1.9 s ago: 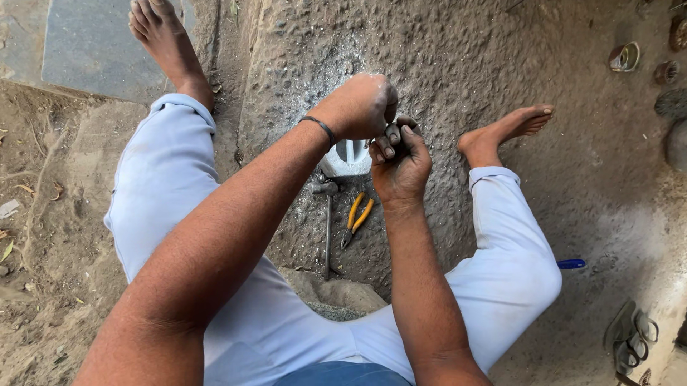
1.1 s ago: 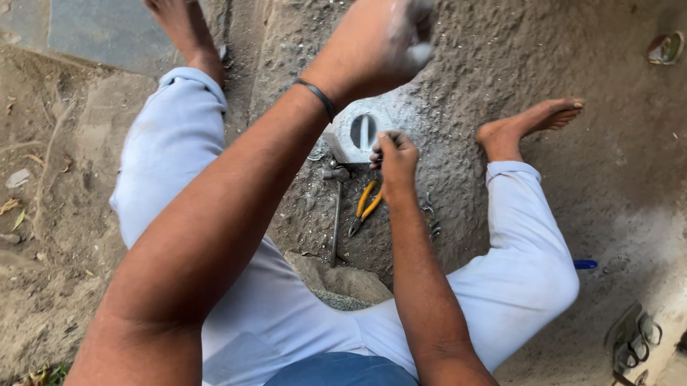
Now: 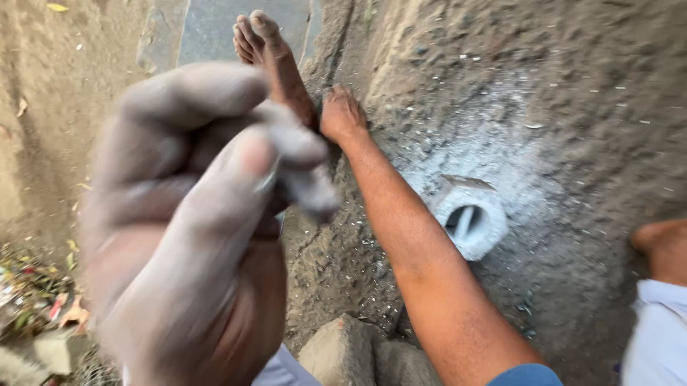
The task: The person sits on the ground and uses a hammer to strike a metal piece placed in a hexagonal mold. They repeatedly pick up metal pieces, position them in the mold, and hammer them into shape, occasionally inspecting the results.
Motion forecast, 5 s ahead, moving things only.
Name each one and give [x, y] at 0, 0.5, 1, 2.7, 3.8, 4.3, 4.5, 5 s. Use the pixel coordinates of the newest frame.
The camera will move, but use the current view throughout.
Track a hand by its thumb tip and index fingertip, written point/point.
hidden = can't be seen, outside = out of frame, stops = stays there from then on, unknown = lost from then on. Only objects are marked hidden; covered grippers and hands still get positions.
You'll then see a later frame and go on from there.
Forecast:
metal hammer: [410, 292] [410, 292] [410, 292] [410, 292] [410, 292] [410, 292] [410, 292] [407, 268]
small curved metal piece: hidden hidden hidden hidden [364, 182] [403, 203] [424, 201] [448, 203]
right hand: [322, 93]/[326, 82] [474, 204]/[486, 206] [480, 215]/[488, 212] outside outside [500, 268]/[523, 244] [459, 250]/[473, 232] [404, 246]/[420, 242]

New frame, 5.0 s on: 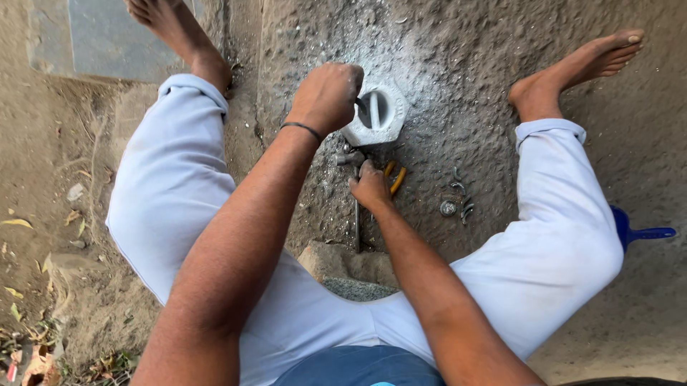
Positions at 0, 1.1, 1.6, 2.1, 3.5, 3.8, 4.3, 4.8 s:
metal hammer: [355, 193] [387, 138] [373, 153] [375, 142] [404, 119] [367, 145] [378, 138] [354, 175]
small curved metal piece: [360, 105] [346, 113] [348, 114] [348, 114] [350, 112] [345, 104] [352, 107] [351, 107]
left hand: [342, 92]/[350, 93] [335, 107]/[339, 102] [339, 108]/[338, 102] [338, 108]/[339, 104] [340, 107]/[353, 96] [335, 102]/[344, 86] [336, 102]/[349, 86] [340, 105]/[357, 99]
right hand: [348, 179]/[362, 171] [386, 157]/[382, 178] [368, 165]/[369, 176] [374, 157]/[374, 175] [391, 149]/[390, 169] [369, 156]/[371, 172] [372, 157]/[376, 174] [355, 189]/[365, 196]

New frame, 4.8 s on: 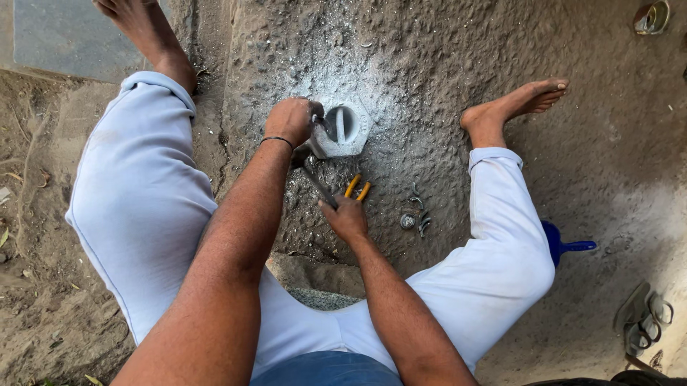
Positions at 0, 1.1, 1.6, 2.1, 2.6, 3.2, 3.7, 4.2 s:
metal hammer: [319, 187] [307, 203] stops
small curved metal piece: [318, 121] hidden hidden hidden hidden [390, 99] hidden hidden
left hand: [307, 119]/[323, 115] [346, 101]/[350, 90] outside/[333, 10] outside [357, 57]/[356, 59] [377, 101]/[373, 94] [364, 67]/[373, 57] [359, 81]/[352, 78]
right hand: [319, 202]/[329, 209] [374, 121]/[376, 122] [356, 141]/[363, 139] [361, 140]/[368, 135] [389, 114]/[391, 116] [396, 109]/[391, 108] [382, 103]/[383, 103] [373, 97]/[378, 94]

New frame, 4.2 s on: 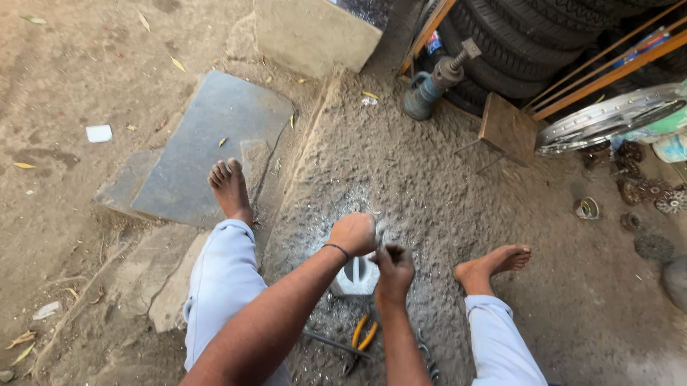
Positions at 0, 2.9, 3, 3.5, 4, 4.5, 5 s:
small curved metal piece: hidden [406, 214] [409, 206] [405, 198] [408, 217] stops
left hand: [372, 238]/[366, 236] [401, 198]/[414, 203] [400, 195]/[413, 199] [400, 191]/[415, 188] [407, 213]/[415, 208] stops
right hand: [382, 251]/[385, 249] outside outside [387, 293]/[394, 285] [420, 240]/[428, 227] [420, 227]/[426, 229] [417, 227]/[424, 227]

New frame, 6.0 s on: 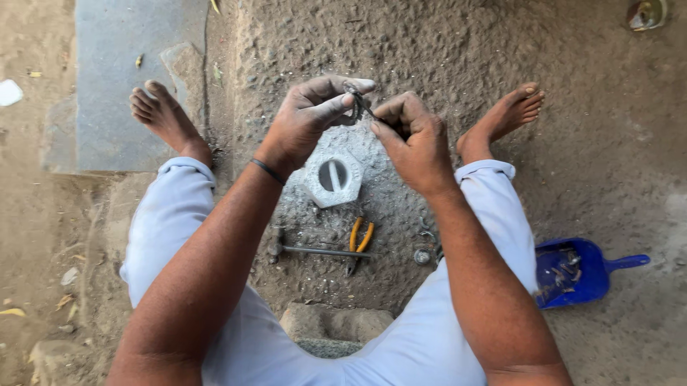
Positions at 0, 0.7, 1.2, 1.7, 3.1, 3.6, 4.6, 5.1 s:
small curved metal piece: [354, 102] [342, 86] [342, 93] [351, 117] [344, 103] [342, 102] [342, 104] [349, 117]
thin dark-handled metal tool: [372, 115] [376, 126] [371, 125] [376, 128] [373, 121] [363, 119] [356, 120] [382, 127]
left hand: [349, 97]/[362, 86] [335, 87]/[348, 78] [335, 90]/[348, 83] [345, 113]/[354, 109] [342, 102]/[352, 97] [337, 98]/[348, 92] [338, 103]/[349, 98] [344, 117]/[352, 118]
right hand: [372, 127]/[379, 116] [374, 138]/[384, 130] [368, 132]/[380, 129] [371, 130]/[385, 131] [363, 115]/[373, 118] [362, 121]/[368, 118] [361, 119]/[365, 117] [356, 127]/[362, 129]

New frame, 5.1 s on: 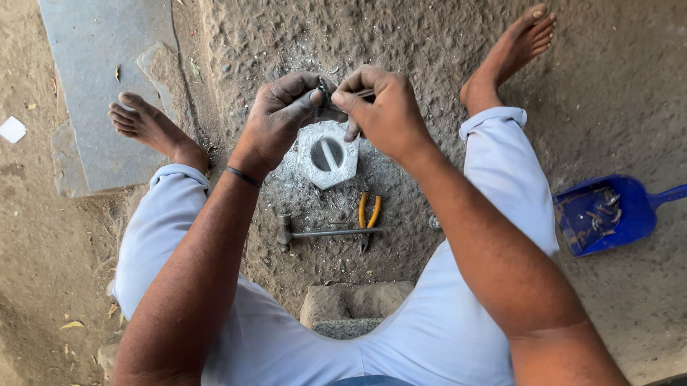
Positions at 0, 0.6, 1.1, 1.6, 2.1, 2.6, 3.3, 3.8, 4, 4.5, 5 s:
small curved metal piece: [323, 90] [318, 90] [329, 98] [319, 82] [307, 74] [308, 74] [304, 75] [324, 107] hidden hidden hidden
left hand: [317, 91]/[327, 91] [316, 92]/[326, 90] [329, 98]/[336, 96] [314, 80]/[316, 73] [307, 77]/[303, 73] [303, 79]/[300, 72] [298, 76]/[296, 68] [320, 103]/[317, 99] [312, 108]/[315, 104] [276, 95]/[280, 96] [247, 154]/[241, 144]
right hand: [333, 100]/[339, 100] [313, 114]/[322, 108] [340, 96]/[341, 103] [379, 64]/[369, 60] [348, 87]/[351, 81] [356, 79]/[357, 67] [347, 139]/[346, 125] [331, 135]/[340, 115] [319, 116]/[323, 89] [554, 189]/[566, 188] [512, 278]/[510, 277]

